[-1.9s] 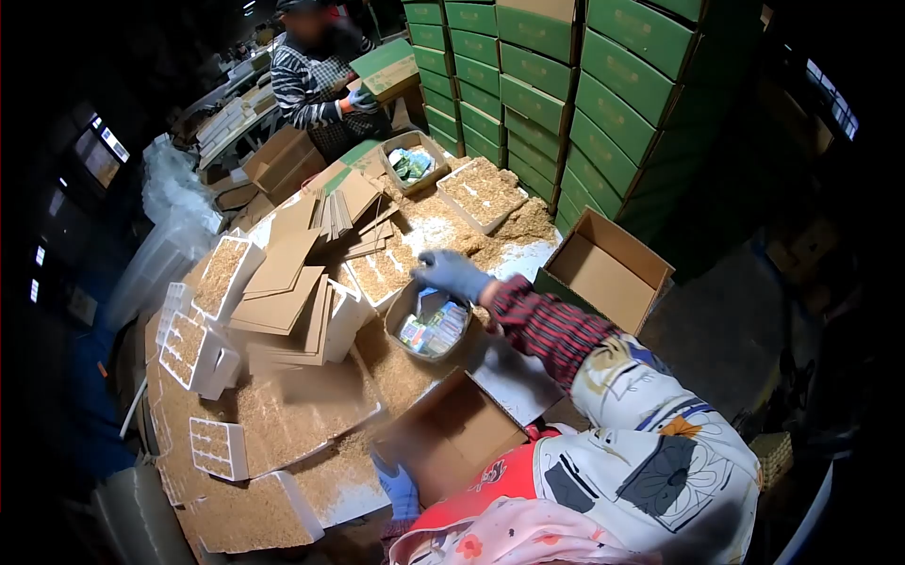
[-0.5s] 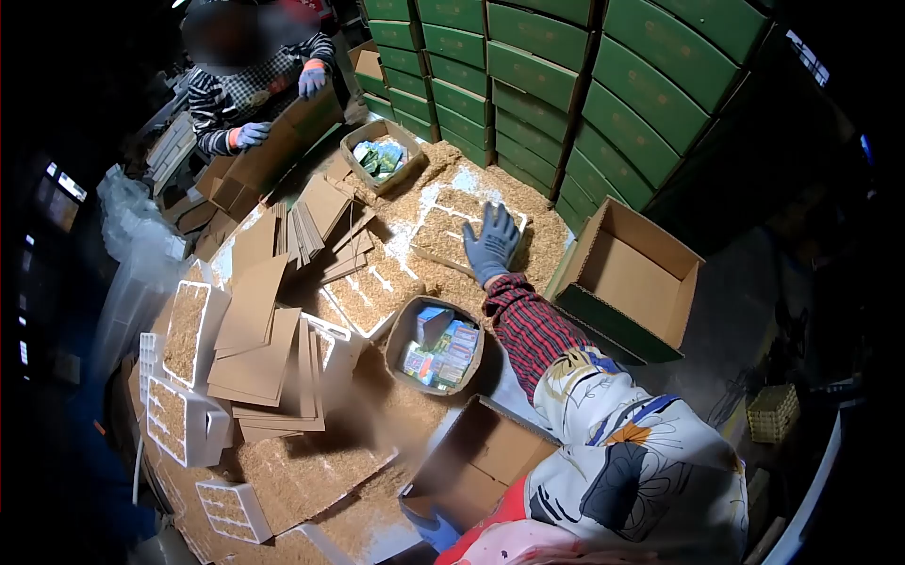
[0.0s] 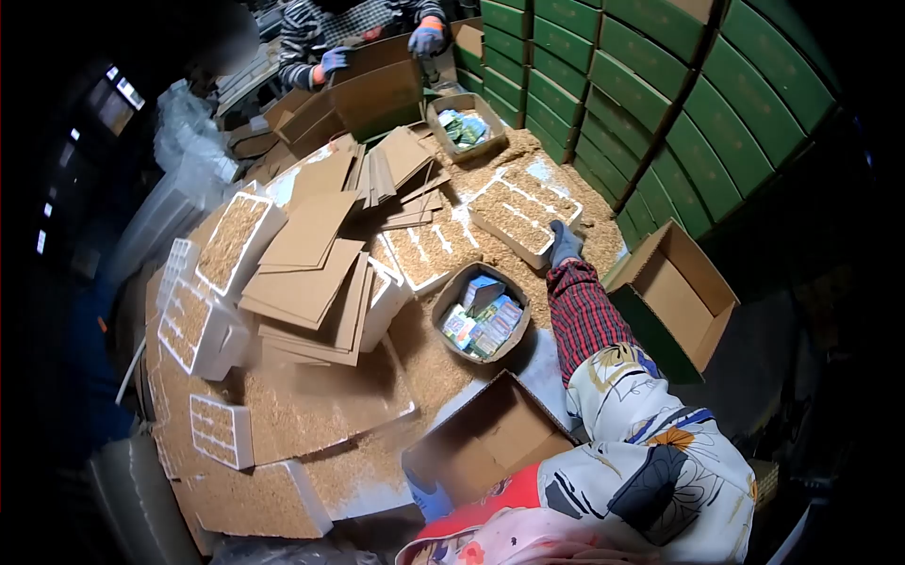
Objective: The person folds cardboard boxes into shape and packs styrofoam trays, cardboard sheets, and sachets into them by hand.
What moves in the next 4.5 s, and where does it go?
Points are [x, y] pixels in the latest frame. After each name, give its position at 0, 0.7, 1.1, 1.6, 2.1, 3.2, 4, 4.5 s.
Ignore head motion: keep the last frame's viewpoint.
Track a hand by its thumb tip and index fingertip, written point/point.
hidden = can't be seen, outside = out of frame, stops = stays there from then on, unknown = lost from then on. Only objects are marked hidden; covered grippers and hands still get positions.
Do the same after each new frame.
green cardboard box: [488, 445] [487, 438] [514, 439] [491, 439] [499, 444] [499, 444] [499, 437] [506, 442]
styrofoam tray filled with husks: [523, 215] [505, 298] [517, 451] [490, 458] [499, 445] [499, 445] hidden hidden
small printed sachet: hidden hidden hidden hidden [482, 349] [492, 463] hidden hidden
cardboard sheet: hidden hidden hidden hidden [305, 339] [297, 350] [496, 445] [509, 449]
left hand: [433, 470]/[402, 457] [421, 450]/[402, 435] [428, 449]/[406, 433] [433, 458]/[406, 442] [335, 370]/[340, 357] [309, 382]/[302, 374] [493, 498]/[494, 487] [491, 464]/[450, 448]
right hand: [550, 220]/[559, 230] [580, 288]/[556, 282] [556, 429]/[556, 366] [526, 435]/[533, 392] [490, 366]/[486, 345] [527, 458]/[504, 438] [526, 456]/[519, 435] [524, 420]/[536, 377]

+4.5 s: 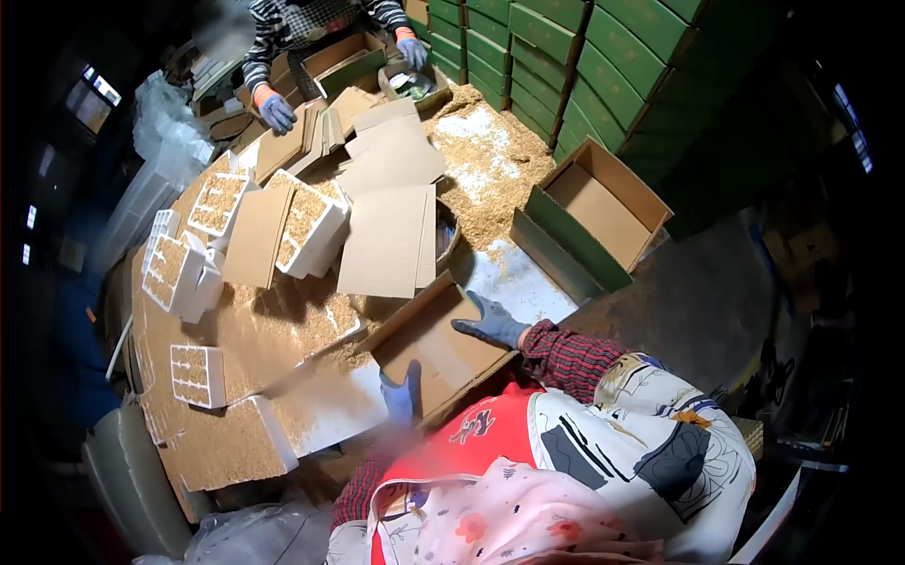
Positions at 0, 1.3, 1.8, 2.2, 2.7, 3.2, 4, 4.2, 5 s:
green cardboard box: [441, 350] [600, 194] [611, 190] stops
cardboard sheet: [441, 353] [587, 180] [609, 189] stops
stack of flattened green and brown boxes: hidden hidden hidden hidden [612, 247] [596, 241] [685, 390] [685, 389] [444, 379]
left hand: [421, 364]/[389, 356] [511, 214]/[515, 188] [541, 235]/[533, 212] [646, 292]/[648, 265] [628, 277]/[634, 253] [622, 279]/[632, 254] [642, 282]/[643, 259] [644, 332]/[632, 318] [341, 462]/[337, 423]
right hand: [456, 326]/[471, 291] [639, 224]/[649, 234] [601, 361]/[601, 357] [622, 358]/[622, 358] [611, 265]/[615, 272] [594, 260]/[592, 261] [696, 367]/[693, 370] [702, 386]/[700, 389] [542, 413]/[528, 398]

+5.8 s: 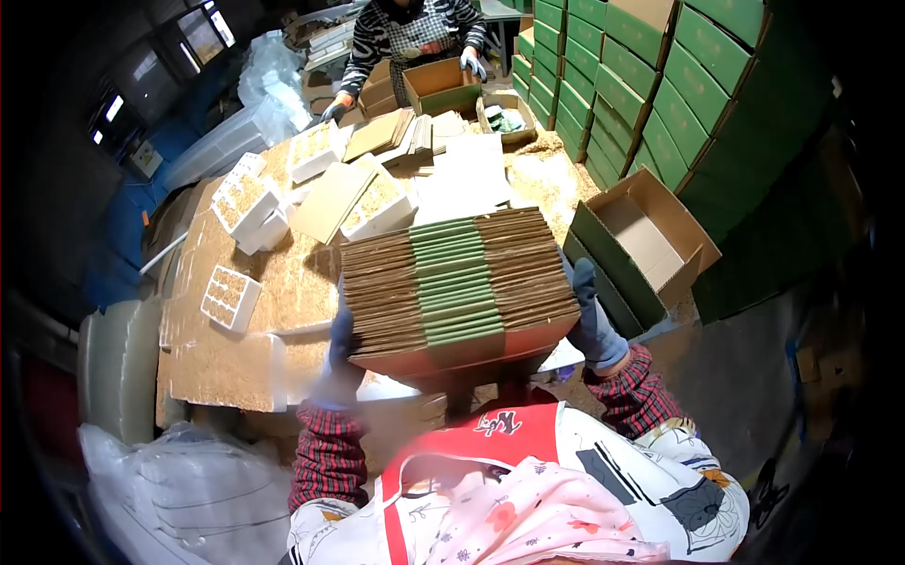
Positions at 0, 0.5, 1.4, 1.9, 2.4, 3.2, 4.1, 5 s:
stack of flattened green and brown boxes: [457, 297] [440, 286] [401, 334] [471, 399] [478, 400] [409, 384] [455, 349] [330, 342]
green cardboard box: hidden hidden hidden hidden hidden hidden [455, 347] [418, 348]
left hand: [348, 324]/[351, 292] [358, 317]/[341, 258] [210, 264]/[250, 203] [358, 334]/[405, 353] [388, 388]/[381, 361] [377, 415]/[388, 406] [337, 358]/[359, 369] [385, 388]/[405, 333]
right hand: [589, 268]/[545, 251] [531, 302]/[530, 249] [817, 169]/[750, 63] [796, 205]/[788, 172] [551, 332]/[534, 280] [441, 439]/[450, 396] [533, 321]/[539, 306] [465, 226]/[488, 196]

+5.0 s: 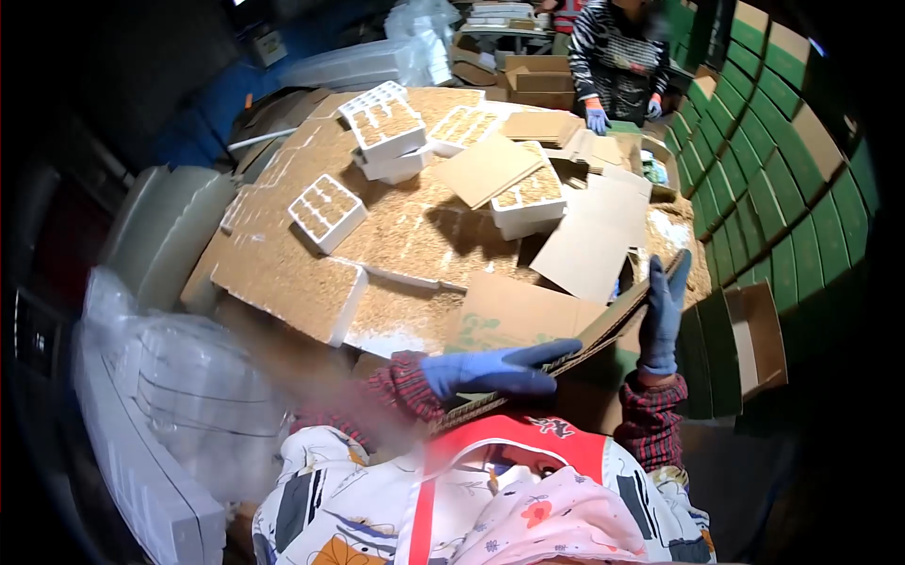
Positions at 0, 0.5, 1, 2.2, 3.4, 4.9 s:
green cardboard box: [573, 360] [581, 364] [579, 347] [554, 356] [541, 370] [537, 351]
styrofoam tray filled with husks: [407, 247] [407, 247] [407, 247] [415, 243] [555, 338] [539, 352]
cardboard sheet: [583, 251] [583, 251] [583, 251] [583, 251] [583, 251] [573, 159]
cardboard sheet: hidden hidden hidden hidden [628, 258] [626, 208]
left hand: [548, 392]/[572, 343] [612, 360]/[640, 327] [550, 380]/[577, 354] [412, 256]/[415, 261] [500, 320]/[497, 317] [543, 173]/[535, 171]
right hand: [655, 271]/[672, 251] [678, 330]/[654, 313] [651, 364]/[657, 342] [620, 327]/[626, 314] [620, 322]/[620, 304] [641, 209]/[635, 212]

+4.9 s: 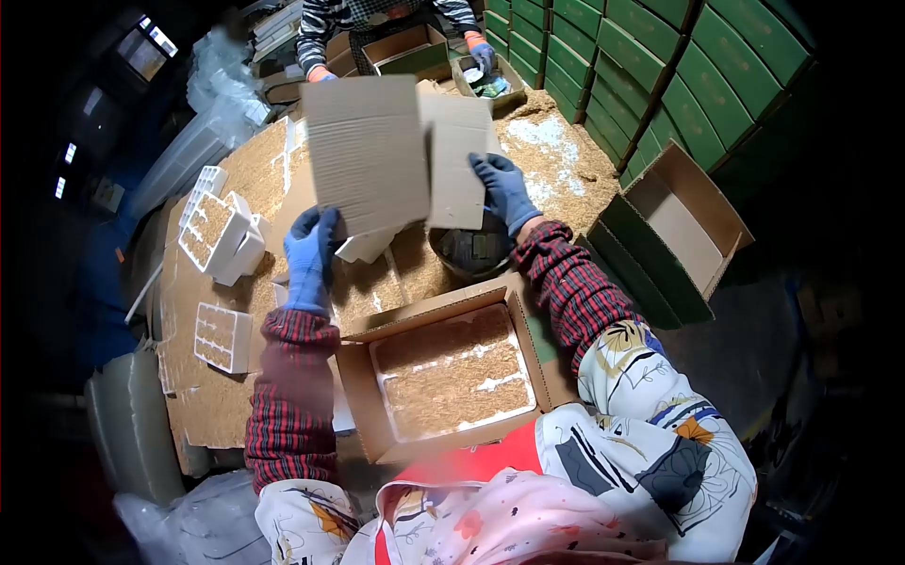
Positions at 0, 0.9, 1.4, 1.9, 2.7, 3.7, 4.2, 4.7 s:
green cardboard box: [443, 373] [443, 373] [443, 373] [443, 373] [445, 380] [697, 210] stops
cardboard sheet: [368, 155] [295, 230] [340, 250] [452, 367] [456, 387] [719, 224] stops
cardboard sheet: [460, 162] [570, 161] stops
green cardboard box: hidden hidden hidden hidden [559, 366] [559, 366] [559, 366] [474, 353]
left hand: [334, 209]/[331, 206] [274, 354]/[271, 337] [293, 379]/[287, 363] [413, 453]/[427, 440] [401, 381]/[373, 349] [659, 329]/[666, 321] outside [370, 370]/[333, 375]
right hand: [474, 155]/[472, 161] [511, 220]/[501, 205] [501, 217]/[503, 205] [564, 338]/[561, 311] [491, 386]/[520, 332] [723, 280]/[713, 268] [604, 354]/[604, 336] [549, 297]/[567, 278]

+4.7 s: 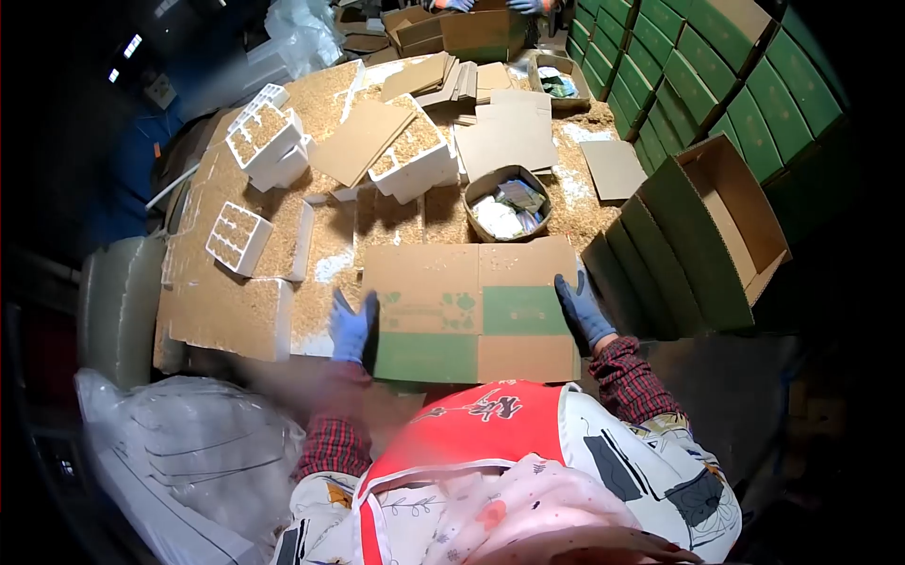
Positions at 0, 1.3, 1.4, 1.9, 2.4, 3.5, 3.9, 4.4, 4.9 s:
green cardboard box: [474, 311] [438, 289] [445, 289] [444, 281] [471, 300] [455, 304] [469, 301] [474, 310] [456, 309]
styrofoam tray filled with husks: [389, 219] [389, 219] [389, 219] [389, 219] [383, 224] [405, 159] [423, 325] [462, 316] [460, 314]
left hand: [371, 297]/[334, 294] [460, 307]/[472, 264] [480, 320]/[501, 284] [380, 354]/[401, 316] [332, 183]/[339, 186] [323, 210]/[330, 194] [305, 277]/[326, 259] [395, 263]/[405, 252] [395, 279]/[399, 254]
right hand: [559, 279]/[580, 272] [497, 308]/[492, 278] [532, 324]/[521, 270] [547, 291]/[548, 252] [526, 253]/[531, 240] [508, 237]/[518, 241] [536, 227]/[529, 229] [533, 223]/[521, 231] [540, 160]/[543, 158]

